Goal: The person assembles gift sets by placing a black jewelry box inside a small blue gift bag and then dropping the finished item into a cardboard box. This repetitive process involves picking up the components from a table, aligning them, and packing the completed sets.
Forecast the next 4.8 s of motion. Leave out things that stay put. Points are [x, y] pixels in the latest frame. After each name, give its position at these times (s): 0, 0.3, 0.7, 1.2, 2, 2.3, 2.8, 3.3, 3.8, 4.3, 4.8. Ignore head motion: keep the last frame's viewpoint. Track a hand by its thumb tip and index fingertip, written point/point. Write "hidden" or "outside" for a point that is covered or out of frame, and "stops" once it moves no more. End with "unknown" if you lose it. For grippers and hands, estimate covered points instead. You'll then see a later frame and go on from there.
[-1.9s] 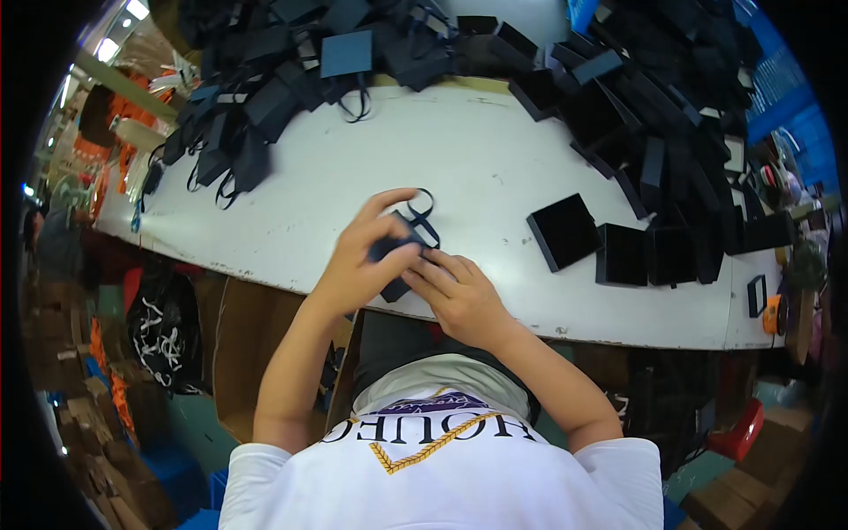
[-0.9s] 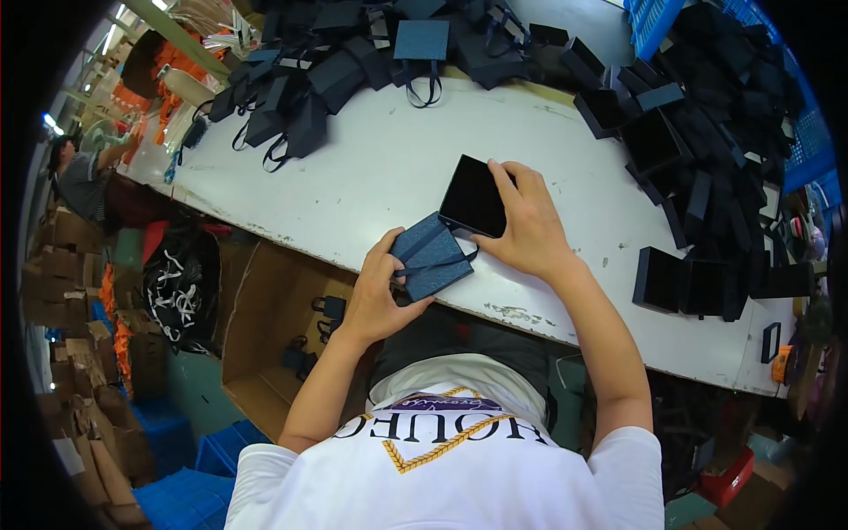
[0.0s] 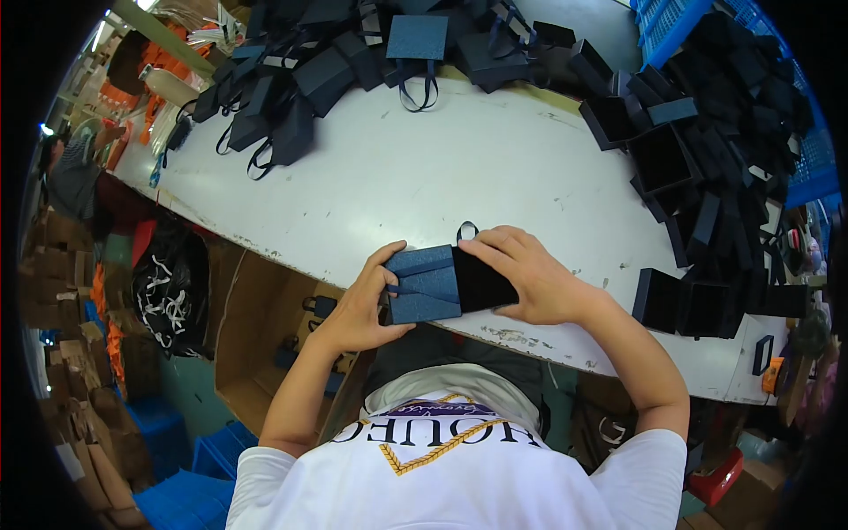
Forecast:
blue gift bag with ribbon handles: [424, 284] [438, 280] [293, 303] hidden hidden hidden hidden hidden hidden hidden hidden
blue gift bag with ribbon handles: hidden hidden hidden [482, 163] [504, 291] [479, 290] [457, 280] [454, 279] [449, 284] [448, 285] [442, 289]
black jewelry box tray: [659, 301] [659, 301] [659, 301] [659, 301] [659, 301] [659, 301] [652, 311] [644, 320] [616, 322] [624, 311] [522, 263]
left hand: [408, 329]/[390, 286] [436, 320]/[418, 284] [319, 319]/[273, 306] [369, 291]/[332, 251] [489, 313]/[489, 300] [483, 338]/[452, 325] [449, 319]/[428, 293] [439, 316]/[425, 284] [433, 323]/[424, 282] [432, 323]/[420, 287] [427, 332]/[408, 293]
right hand: [501, 309]/[464, 241] [436, 311]/[449, 221] [464, 90]/[520, 44] [482, 210]/[541, 133] [476, 322]/[552, 273] [472, 323]/[533, 268] [611, 324]/[623, 315] [616, 342]/[633, 327] [593, 344]/[625, 322] [600, 331]/[624, 300] [513, 301]/[555, 228]

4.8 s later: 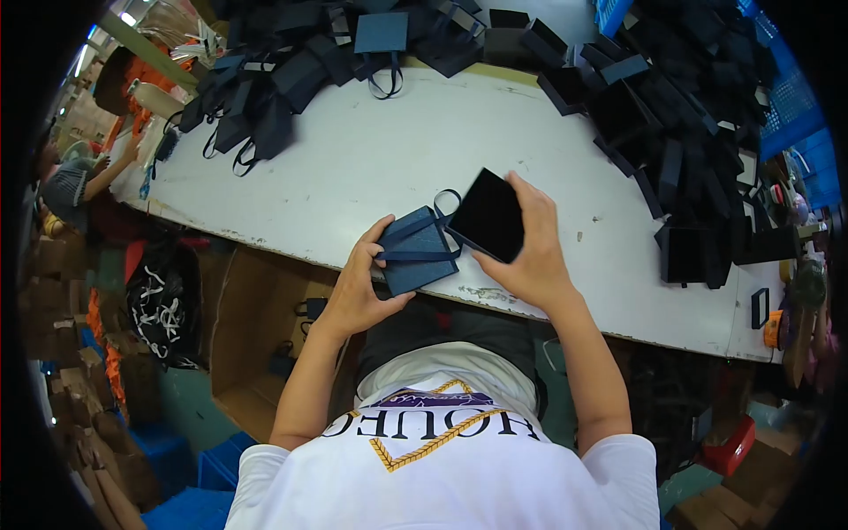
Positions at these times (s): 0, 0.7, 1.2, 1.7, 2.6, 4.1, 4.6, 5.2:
blue gift bag with ribbon handles: [416, 250] [404, 246] [403, 252] [383, 244] hidden hidden hidden hidden
black jewelry box tray: [489, 216] [461, 208] [460, 240] hidden hidden hidden hidden hidden
blue gift bag with ribbon handles: [382, 33] [382, 33] [382, 33] [382, 33] [396, 155] [396, 239] stops
black jewelry box tray: [617, 113] [617, 113] [617, 113] [617, 113] [617, 113] [509, 215] [454, 201] [439, 220]
left hand: [406, 297]/[383, 255] [398, 289]/[372, 249] [394, 296]/[375, 247] [405, 283]/[371, 241] [381, 214]/[324, 157] [407, 274]/[376, 209] [411, 274]/[368, 210] [407, 277]/[368, 208]
right hand: [484, 253]/[512, 173] [463, 241]/[467, 164] [474, 270]/[442, 200] [373, 252]/[378, 180] [404, 160]/[410, 146] [534, 201]/[553, 170] [481, 160]/[479, 147] [448, 195]/[448, 173]

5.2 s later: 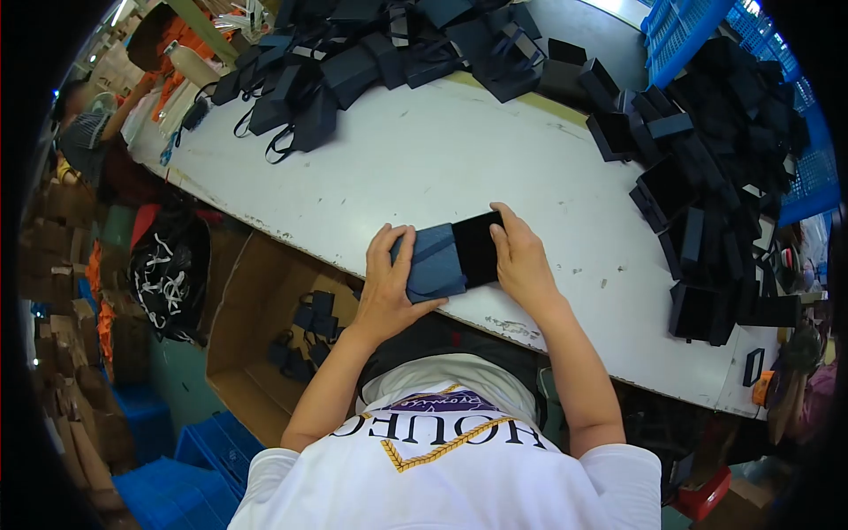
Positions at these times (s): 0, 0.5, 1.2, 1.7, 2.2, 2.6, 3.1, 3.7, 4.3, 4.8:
blue gift bag with ribbon handles: [519, 49] [519, 49] [510, 33] [497, 255] [530, 282] [516, 283] [498, 282] [467, 264] [457, 265] [459, 287]
black jewelry box tray: hidden hidden hidden hidden hidden hidden [691, 225] [572, 274] [509, 261] [516, 293]
left hand: [437, 299]/[413, 228] [452, 291]/[430, 218] [310, 323]/[259, 299] [491, 286]/[490, 196] [513, 294]/[528, 230] [492, 298]/[507, 279] [476, 318]/[455, 298] [462, 298]/[427, 291] [452, 305]/[419, 291] [447, 328]/[443, 283]
right hand: [493, 228]/[495, 205] [438, 230]/[450, 208] [518, 42]/[524, 34] [533, 256]/[516, 245] [539, 288]/[530, 260] [634, 265]/[642, 252] [692, 271]/[692, 259] [566, 308]/[598, 242] [520, 294]/[506, 223] [525, 325]/[494, 253]

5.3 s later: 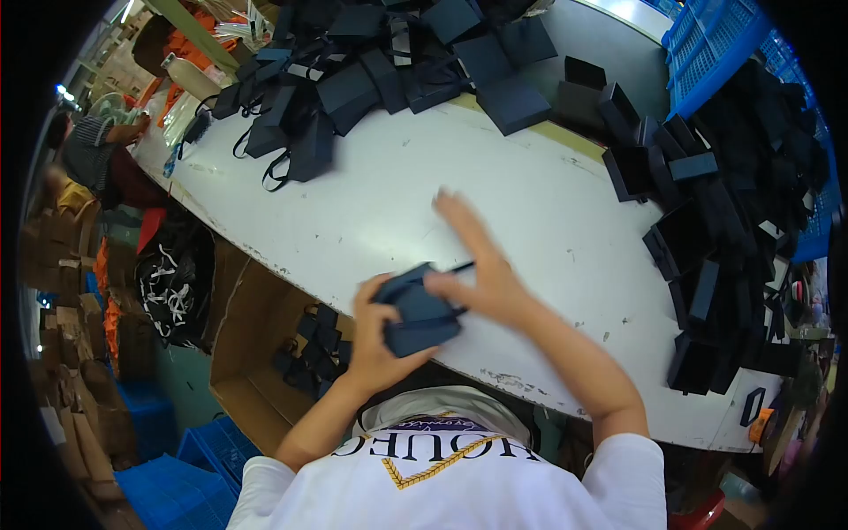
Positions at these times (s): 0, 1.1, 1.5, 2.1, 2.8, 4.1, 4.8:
blue gift bag with ribbon handles: [513, 103] [487, 320] [478, 326] [504, 315] [473, 312] [449, 300] [441, 300]
black jewelry box tray: hidden [700, 298] [700, 298] [700, 298] [704, 296] [522, 272] [496, 262]
left hand: [428, 344]/[395, 314] [497, 300]/[485, 275] [498, 281]/[494, 291] [500, 335]/[491, 314] [473, 371]/[464, 345] [442, 352]/[433, 336] [433, 347]/[416, 333]
right hand: [431, 276]/[452, 196] [509, 355]/[501, 339] [501, 369]/[502, 343] [517, 360]/[506, 345] [698, 320]/[717, 315] [514, 309]/[549, 247] [496, 298]/[514, 230]

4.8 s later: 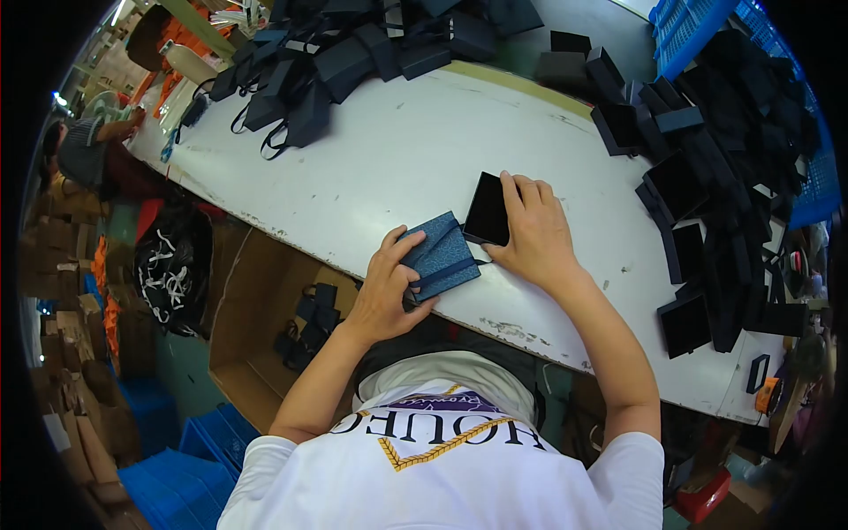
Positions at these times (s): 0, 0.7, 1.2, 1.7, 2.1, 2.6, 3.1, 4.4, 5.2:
blue gift bag with ribbon handles: [437, 256] [431, 274] [333, 293] hidden hidden hidden hidden hidden hidden
black jewelry box tray: [490, 209] [488, 264] hidden hidden hidden hidden hidden hidden hidden
blue gift bag with ribbon handles: [307, 117] [307, 117] [307, 117] [306, 107] [430, 281] [447, 291] [462, 275] [451, 281] [347, 302]
black jewelry box tray: [685, 325] [685, 325] [685, 325] [685, 325] [685, 325] [685, 325] [685, 325] [500, 270] hidden
left hand: [430, 297]/[413, 278] [429, 310]/[408, 275] [360, 325]/[309, 294] [329, 125]/[280, 121] [408, 317]/[404, 237] [449, 247]/[433, 250] [446, 312]/[422, 290] [442, 319]/[420, 295] [367, 330]/[322, 297]
right hand: [492, 245]/[506, 175] [498, 296]/[469, 231] [394, 288]/[408, 201] [434, 255]/[443, 206] [433, 322]/[422, 296] [448, 347]/[438, 325] [466, 328]/[469, 322] [506, 306]/[511, 237] [381, 271]/[382, 213]

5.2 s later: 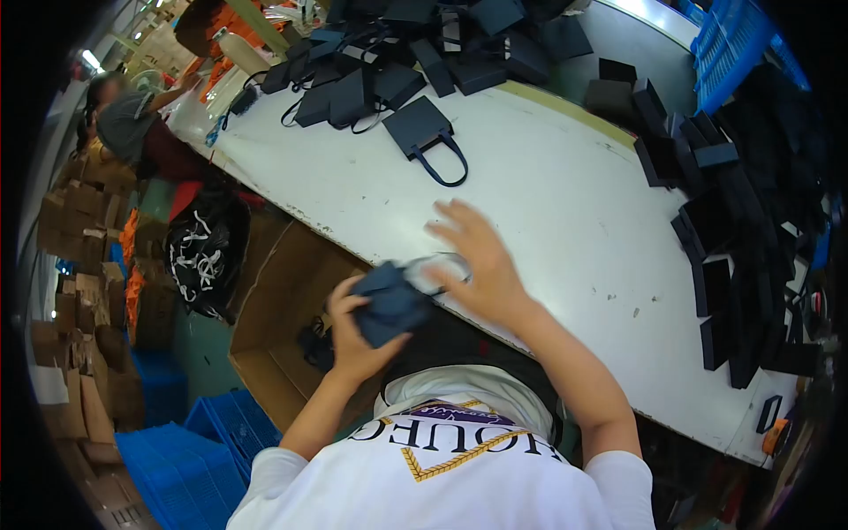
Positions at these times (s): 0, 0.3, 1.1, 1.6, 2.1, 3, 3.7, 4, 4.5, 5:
blue gift bag with ribbon handles: [388, 303] [328, 322] hidden hidden hidden hidden hidden hidden hidden hidden
blue gift bag with ribbon handles: [417, 126] [417, 126] [530, 266] [506, 264] [497, 268] [480, 291] [478, 305] [463, 307] [465, 302] [324, 323]
black jewelry box tray: [710, 223] [710, 223] [710, 223] [684, 219] [609, 291] [536, 303] [526, 306] [516, 302] hidden hidden
left hand: [404, 333]/[364, 296] [348, 332]/[316, 305] [549, 267]/[543, 246] [498, 309]/[472, 302] [486, 305]/[460, 299] [459, 321]/[451, 283] [476, 342]/[461, 297] [459, 347]/[445, 302] [484, 339]/[467, 296] [331, 318]/[272, 264]
right hand: [428, 276]/[435, 221] [412, 184]/[417, 166] [534, 326]/[531, 310] [686, 257]/[685, 254] [580, 304]/[647, 269] [539, 334]/[529, 258] [536, 264]/[533, 244] [527, 260]/[524, 245] [451, 300]/[460, 241] [474, 260]/[488, 220]

